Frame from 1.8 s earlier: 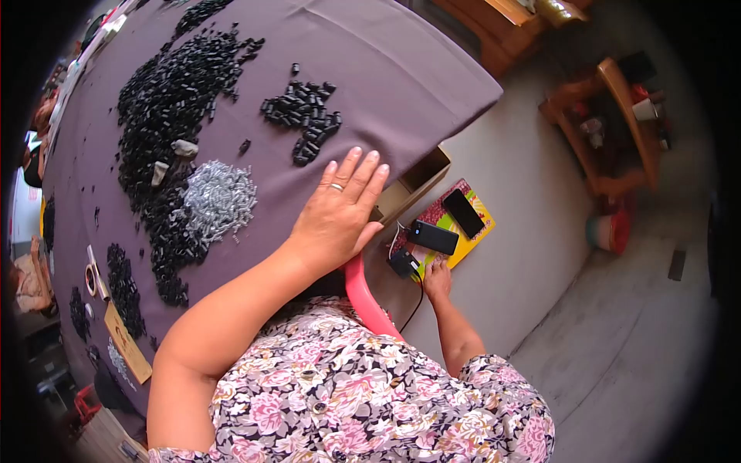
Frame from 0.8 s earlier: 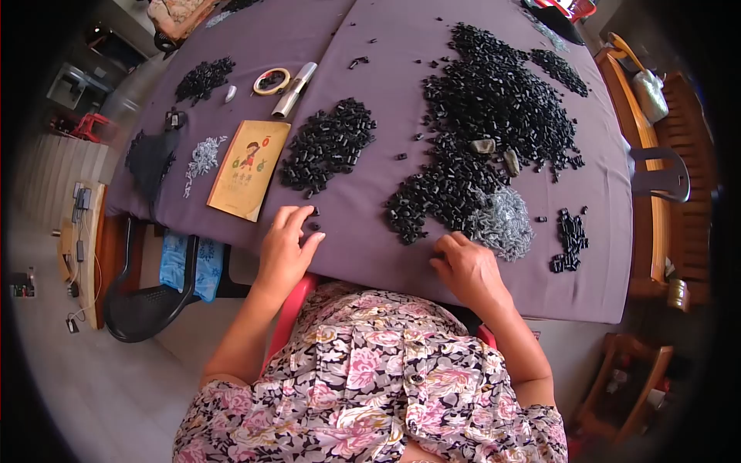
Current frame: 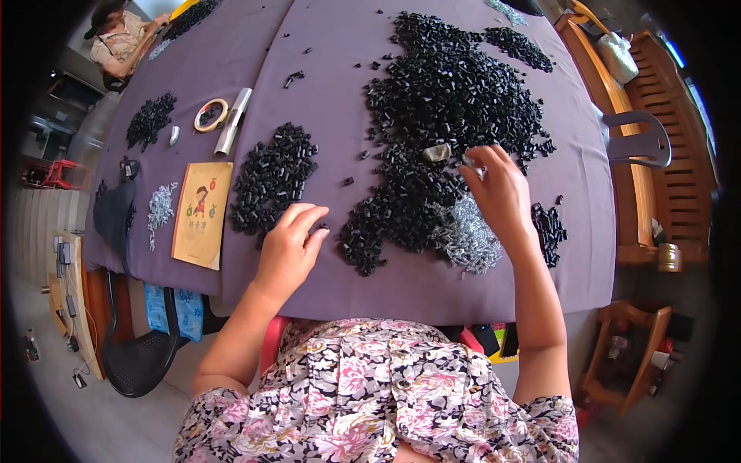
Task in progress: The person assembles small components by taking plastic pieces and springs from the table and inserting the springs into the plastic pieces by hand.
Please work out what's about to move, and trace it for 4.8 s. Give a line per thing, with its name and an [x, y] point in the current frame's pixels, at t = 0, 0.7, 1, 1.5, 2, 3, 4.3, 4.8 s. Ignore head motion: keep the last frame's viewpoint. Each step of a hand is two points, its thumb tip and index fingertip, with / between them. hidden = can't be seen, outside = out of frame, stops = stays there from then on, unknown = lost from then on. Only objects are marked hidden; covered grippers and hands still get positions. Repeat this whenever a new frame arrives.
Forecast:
small black plastic piece: [321, 228] [307, 241] [349, 250] [382, 269] [403, 284] hidden [399, 276] [398, 273]
left hand: [321, 231]/[324, 211] [311, 246]/[311, 233] [343, 255]/[348, 241] [378, 277]/[388, 259] [399, 291]/[407, 278] [380, 295]/[382, 279] [389, 284]/[392, 276] [390, 279]/[394, 272]
right hand: [465, 169]/[474, 157] [468, 203]/[473, 198] [465, 283]/[469, 276] [473, 278]/[469, 271] [434, 289]/[435, 283] [397, 307]/[386, 288] [406, 272]/[402, 272] [403, 273]/[401, 270]

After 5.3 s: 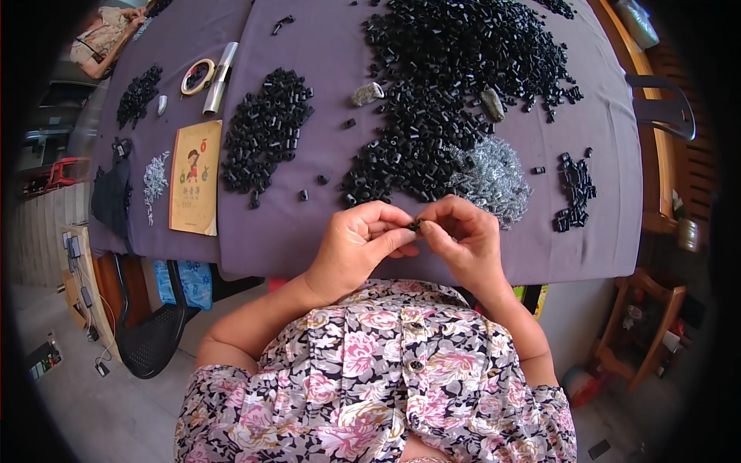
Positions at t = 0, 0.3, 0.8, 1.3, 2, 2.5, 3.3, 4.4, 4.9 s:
small black plastic piece: [415, 226] [416, 223] [418, 219] hidden hidden hidden hidden hidden [502, 190]
left hand: [408, 232]/[412, 223] [411, 230]/[416, 220] [413, 224]/[418, 216] [409, 213]/[419, 207] [416, 210]/[434, 222] [417, 221]/[435, 237] [443, 219]/[458, 234] [438, 220]/[450, 241] [406, 181]/[424, 198]
right hand: [423, 224]/[424, 222] [424, 222]/[426, 219] [427, 231]/[427, 215] [414, 231]/[420, 185] [416, 235]/[430, 214] [413, 256]/[431, 234] [433, 241]/[447, 226] [429, 240]/[440, 229] [492, 195]/[501, 188]

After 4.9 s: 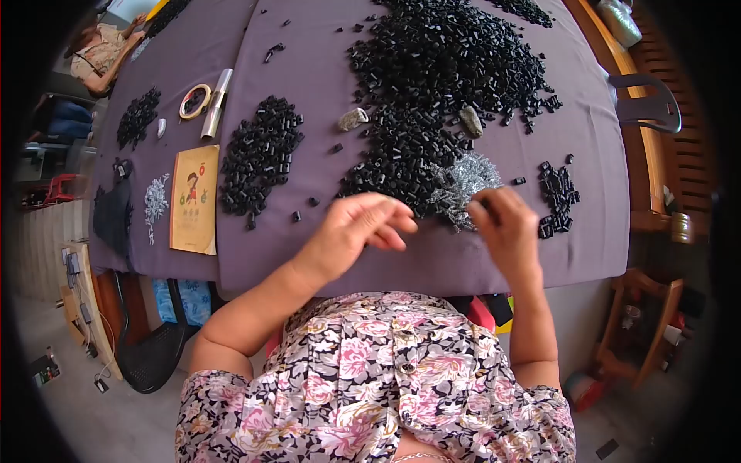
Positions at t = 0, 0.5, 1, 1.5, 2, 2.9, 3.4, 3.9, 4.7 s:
small black plastic piece: [313, 201] [313, 201] [312, 203] [393, 245] [383, 242] [392, 245] [390, 250] stops
left hand: [386, 200]/[406, 214] [310, 186]/[311, 176] [313, 207]/[311, 199] [391, 249]/[398, 235] [378, 248]/[383, 240] [389, 254]/[395, 240] [388, 257]/[394, 244] stops
right hand: [470, 208]/[479, 201] [537, 197]/[550, 171] [497, 214]/[490, 194] [431, 234]/[429, 224] [434, 241]/[431, 230] [474, 237]/[473, 225] [464, 243]/[462, 233] [466, 246]/[464, 238] [461, 253]/[455, 228]

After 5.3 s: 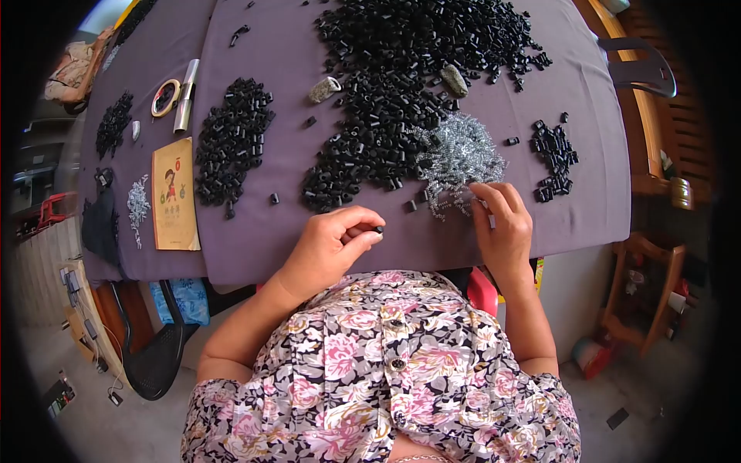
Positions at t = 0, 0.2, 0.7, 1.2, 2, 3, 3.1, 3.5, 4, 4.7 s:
small black plastic piece: [377, 229] [386, 230] [386, 225] [394, 218] [395, 232] [347, 222] [348, 224] [350, 227] [352, 225] [363, 220]
tiny metal spring: hidden hidden [437, 215] [402, 219] [400, 232] hidden hidden hidden hidden hidden
left hand: [376, 237]/[382, 225] [382, 238]/[387, 226] [384, 235]/[386, 223] [389, 221]/[394, 209] [390, 237]/[398, 228] [346, 229]/[348, 223] [345, 231]/[348, 225] [348, 236]/[349, 230] [349, 233]/[350, 227] [362, 229]/[365, 219]
right hand: [476, 203]/[474, 191] [464, 210]/[464, 202] [442, 217]/[445, 211] [411, 227]/[417, 221] [410, 234]/[408, 228] [365, 202]/[360, 193] [375, 201]/[368, 192] [390, 185]/[383, 177] [372, 193]/[369, 184] [378, 225]/[373, 212]

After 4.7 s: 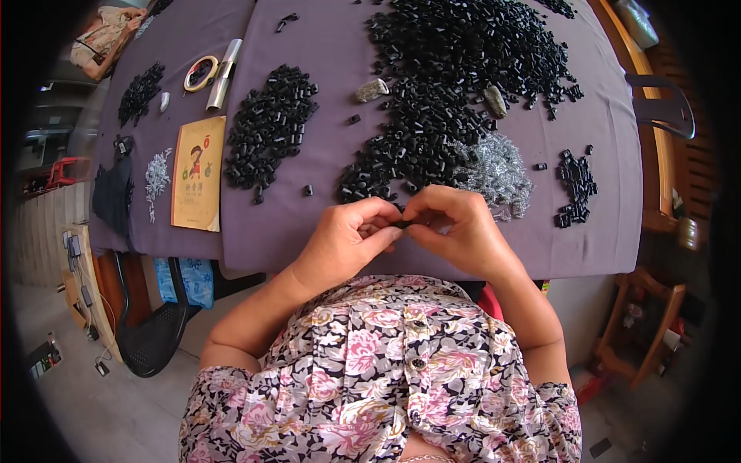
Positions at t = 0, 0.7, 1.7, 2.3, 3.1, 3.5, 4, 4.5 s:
small black plastic piece: [399, 223] [408, 218] [415, 227] [415, 222] [419, 221] [420, 216] hidden hidden
left hand: [397, 231]/[400, 222] [404, 227]/[406, 218] [409, 235]/[413, 227] [411, 231]/[416, 220] [416, 229]/[421, 219] [412, 218]/[418, 213] [404, 208]/[418, 205] [407, 217]/[425, 219]
right hand: [414, 230]/[411, 217] [416, 226]/[418, 216] [427, 233]/[424, 220] [428, 226]/[425, 217] [433, 225]/[430, 216] [430, 226]/[424, 207] [407, 225]/[408, 185] [406, 237]/[408, 205]

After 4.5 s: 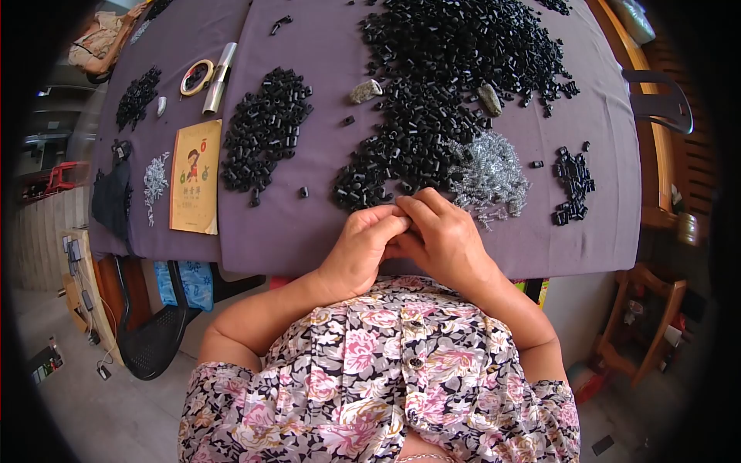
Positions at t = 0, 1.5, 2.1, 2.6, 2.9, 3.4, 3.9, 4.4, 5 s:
gray finger cot with white rim: [366, 90] [366, 90] [366, 90] [366, 90] [366, 90] [360, 91] [342, 89] [358, 94] [358, 94]
small black plastic piece: [303, 192] [303, 192] [303, 192] [303, 192] [303, 192] [303, 192] [303, 192] [324, 200] [353, 211]
left hand: [402, 217]/[420, 219] [410, 212]/[432, 215] [419, 223]/[439, 218] [375, 176]/[397, 183] [338, 120]/[341, 101] [355, 98]/[357, 78] [336, 95]/[337, 72] [307, 191]/[307, 166] [319, 210]/[320, 193]
right hand: [401, 237]/[402, 205] [406, 227]/[406, 191] [409, 231]/[408, 196] [528, 183]/[535, 174] [562, 182]/[571, 159] [544, 171]/[542, 155] [547, 185]/[549, 168] [443, 229]/[445, 224] [407, 221]/[397, 208]

